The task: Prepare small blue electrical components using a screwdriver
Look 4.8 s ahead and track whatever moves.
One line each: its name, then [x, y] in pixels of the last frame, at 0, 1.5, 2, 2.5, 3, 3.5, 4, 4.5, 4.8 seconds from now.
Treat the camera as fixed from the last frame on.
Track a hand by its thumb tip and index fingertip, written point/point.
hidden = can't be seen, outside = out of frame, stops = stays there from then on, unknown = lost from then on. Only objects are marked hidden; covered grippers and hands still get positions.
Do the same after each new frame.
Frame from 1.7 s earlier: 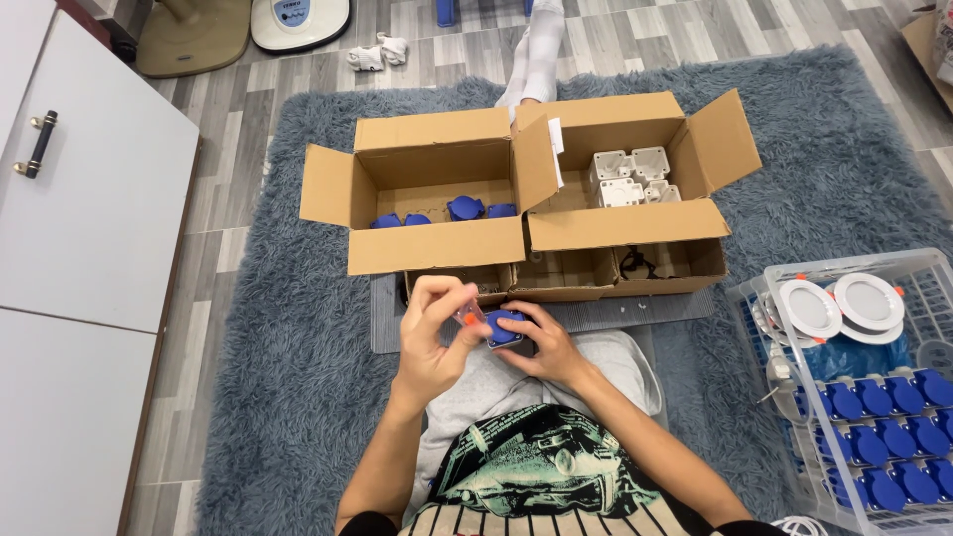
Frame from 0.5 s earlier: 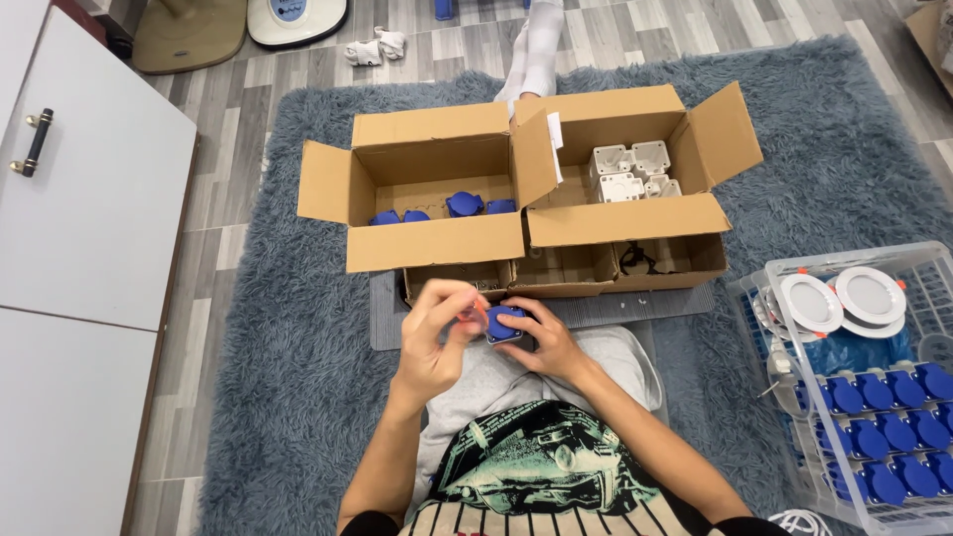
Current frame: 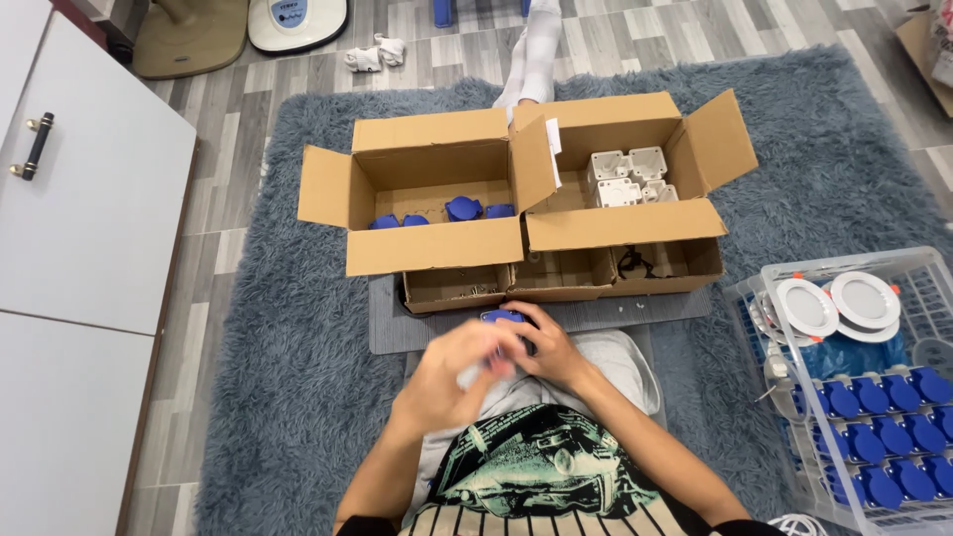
orange-handled screwdriver: [496, 359] hidden hidden hidden [634, 455] [552, 411] hidden hidden hidden
blue socket with white housing: [502, 320] [497, 322] [497, 322] [497, 322] [497, 322] [498, 333] [520, 343] [514, 348] [520, 354]
left hand: [507, 367]/[514, 342] [565, 518]/[586, 513] outside [640, 473]/[645, 473] [629, 472]/[634, 454] [559, 423]/[562, 397] [486, 358]/[513, 361] [512, 376]/[506, 329] [522, 395]/[507, 329]

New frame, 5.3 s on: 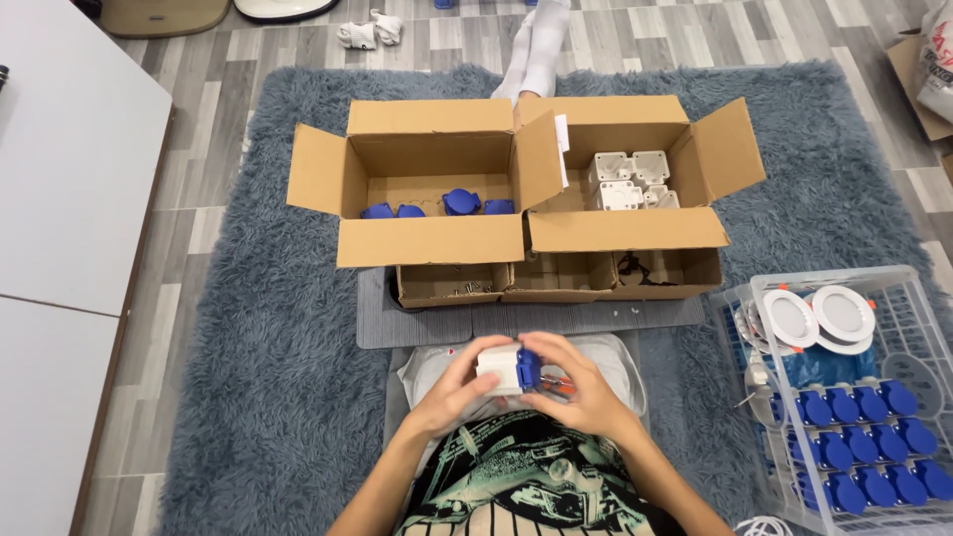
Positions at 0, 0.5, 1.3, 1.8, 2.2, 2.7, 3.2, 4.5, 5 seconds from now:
blue socket with white housing: [508, 369] [528, 369] stops
left hand: [501, 384]/[514, 342] [521, 406]/[513, 342] [528, 405]/[513, 332] [530, 403]/[515, 344] [514, 375]/[515, 335] [523, 390]/[512, 341] [520, 389]/[516, 339] [516, 386]/[513, 341] [508, 370]/[517, 340]
right hand: [520, 398]/[519, 344] [529, 389]/[532, 341] [527, 385]/[530, 331] [533, 374]/[526, 330] [528, 398]/[528, 348] [542, 367]/[530, 332] [531, 390]/[532, 340] stops

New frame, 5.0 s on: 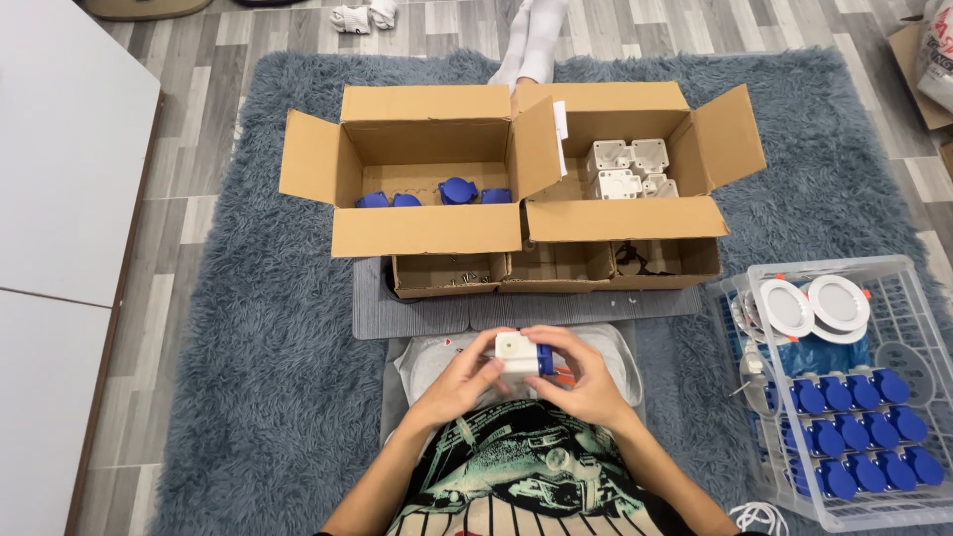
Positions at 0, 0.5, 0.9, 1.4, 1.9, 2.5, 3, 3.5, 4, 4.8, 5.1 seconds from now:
blue socket with white housing: [521, 357] [529, 352] [522, 356] [527, 353] [525, 349] [523, 357] [528, 348] [516, 354] [517, 350] [516, 351] [538, 347]
left hand: [504, 362]/[513, 332] [521, 396]/[517, 340] [506, 364]/[512, 331] [521, 389]/[511, 328] [517, 386]/[508, 332] [498, 352]/[514, 337] [519, 391]/[505, 321] [507, 367]/[513, 337] [518, 384]/[503, 323] [505, 364]/[508, 331] [535, 386]/[527, 356]
right hand: [523, 382]/[526, 337] [537, 354]/[531, 322] [523, 387]/[524, 332] [531, 371]/[533, 322] [525, 377]/[528, 319] [522, 383]/[520, 340] [528, 365]/[530, 320] [518, 384]/[526, 324] [524, 376]/[529, 319] [525, 378]/[526, 333] [546, 357]/[531, 325]

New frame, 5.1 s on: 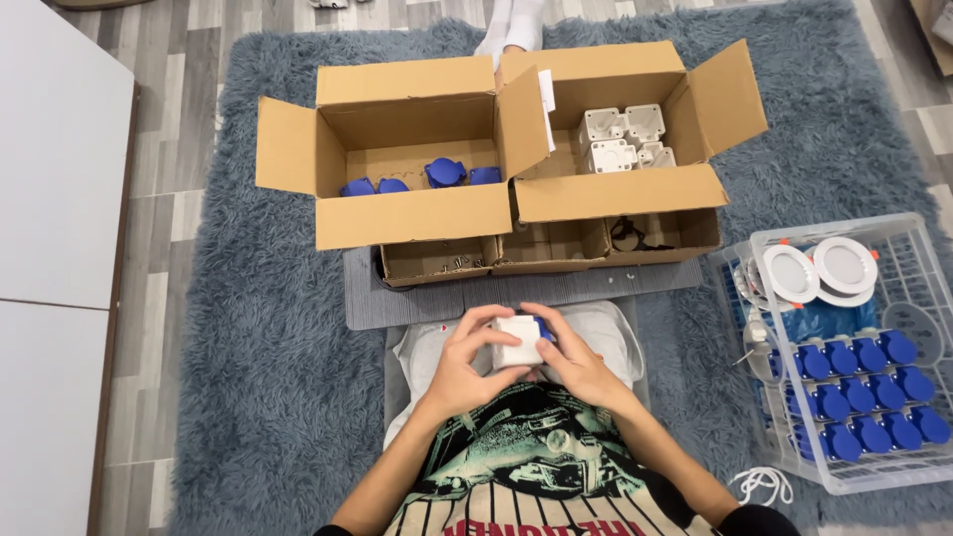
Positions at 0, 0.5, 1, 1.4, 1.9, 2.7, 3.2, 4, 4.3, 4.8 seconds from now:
blue socket with white housing: [521, 339] [656, 326] [928, 368] [848, 435] [839, 478] stops
blue socket with black back: [444, 173] [444, 173] [444, 173] [444, 173] [444, 173] [438, 178] [399, 185] [479, 332] [483, 321] [478, 313]
left hand: [529, 371]/[519, 342] [530, 373]/[541, 343] [553, 365]/[556, 344] [548, 361]/[557, 336] [531, 360]/[543, 332] [435, 198]/[446, 175] [429, 215]/[414, 156] [483, 347]/[483, 340] [482, 334]/[486, 331] [479, 329]/[483, 330]
right hand: [540, 341]/[524, 308] [648, 349]/[661, 307] [900, 374]/[945, 354] [824, 454]/[832, 426] [827, 406]/[846, 384] [634, 304]/[633, 289] [614, 236]/[628, 239] [616, 250]/[629, 238] [619, 245]/[629, 230] [624, 255]/[632, 249]

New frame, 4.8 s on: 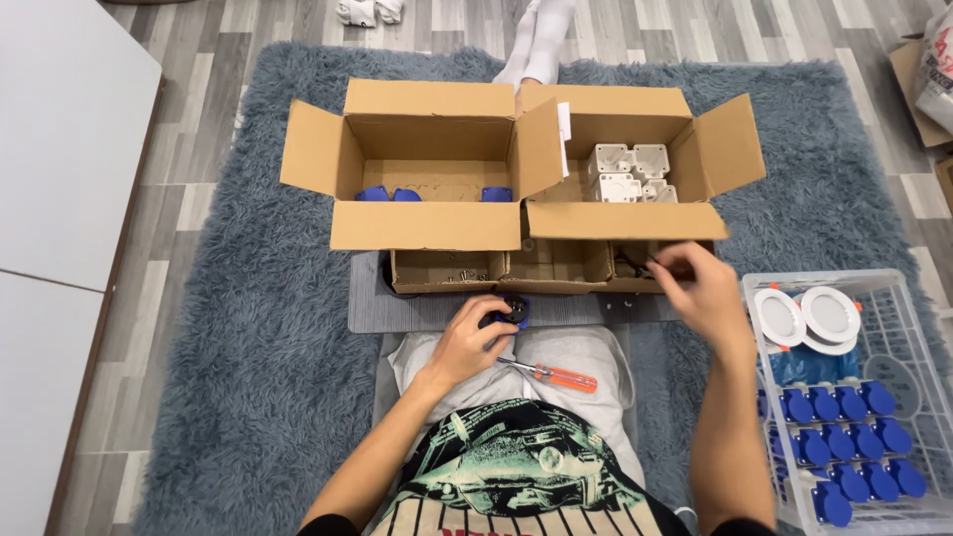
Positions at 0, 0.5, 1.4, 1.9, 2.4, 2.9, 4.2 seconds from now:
black rubber gasket: [640, 264] [550, 334] [529, 336] [527, 337] [520, 316] stops
left hand: [506, 330]/[512, 330] [531, 351]/[534, 344] [512, 341]/[517, 346] [508, 337]/[511, 340] [504, 320]/[509, 323] [503, 318]/[508, 319] [509, 329]/[508, 325]
right hand: [652, 270]/[660, 266] [578, 329]/[587, 321] [540, 345]/[537, 337] [543, 342]/[541, 339] [540, 322]/[536, 319] [535, 320]/[532, 318] [537, 325]/[528, 324]

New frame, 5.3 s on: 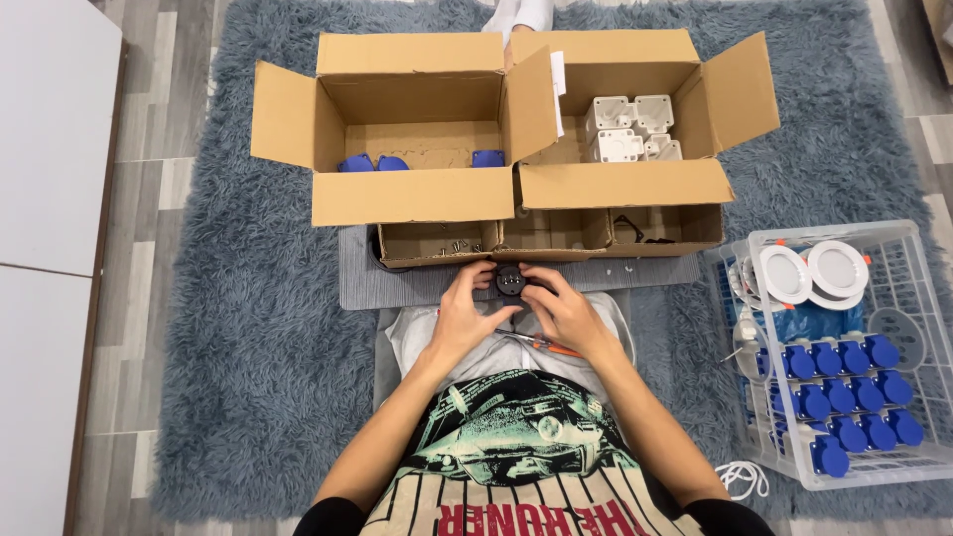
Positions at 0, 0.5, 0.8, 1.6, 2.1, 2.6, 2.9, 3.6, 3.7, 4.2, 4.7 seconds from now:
blue socket with black back: [509, 280] [509, 280] [510, 280] [520, 304] [512, 313] [513, 315] [510, 313] [501, 308] [496, 310] [489, 315] [473, 303]
black rubber gasket: [509, 286] [509, 286] [510, 286] [520, 304] [512, 313] [514, 315] [510, 313] [501, 308] [496, 310] [486, 315] [469, 302]
white plastic housing box: [612, 113] [612, 113] [612, 113] [612, 113] [612, 113] [612, 113] [612, 113] [612, 113] [612, 113] [608, 115] [638, 207]
left hand: [517, 308]/[491, 267] [518, 307]/[490, 269] [516, 307]/[490, 269] [522, 322]/[510, 287] [515, 339]/[511, 292] [518, 344]/[514, 295] [513, 344]/[501, 288] [511, 340]/[490, 285] [508, 344]/[486, 287] [500, 346]/[484, 286] [492, 327]/[472, 273]
right hand: [526, 295]/[522, 292] [526, 295]/[524, 294] [526, 297]/[524, 295] [537, 291]/[532, 282] [619, 492]/[586, 480] [586, 534]/[590, 526] [568, 522]/[554, 519] [602, 328]/[583, 332] [621, 206]/[615, 196] [590, 128]/[609, 117] [640, 233]/[645, 189]

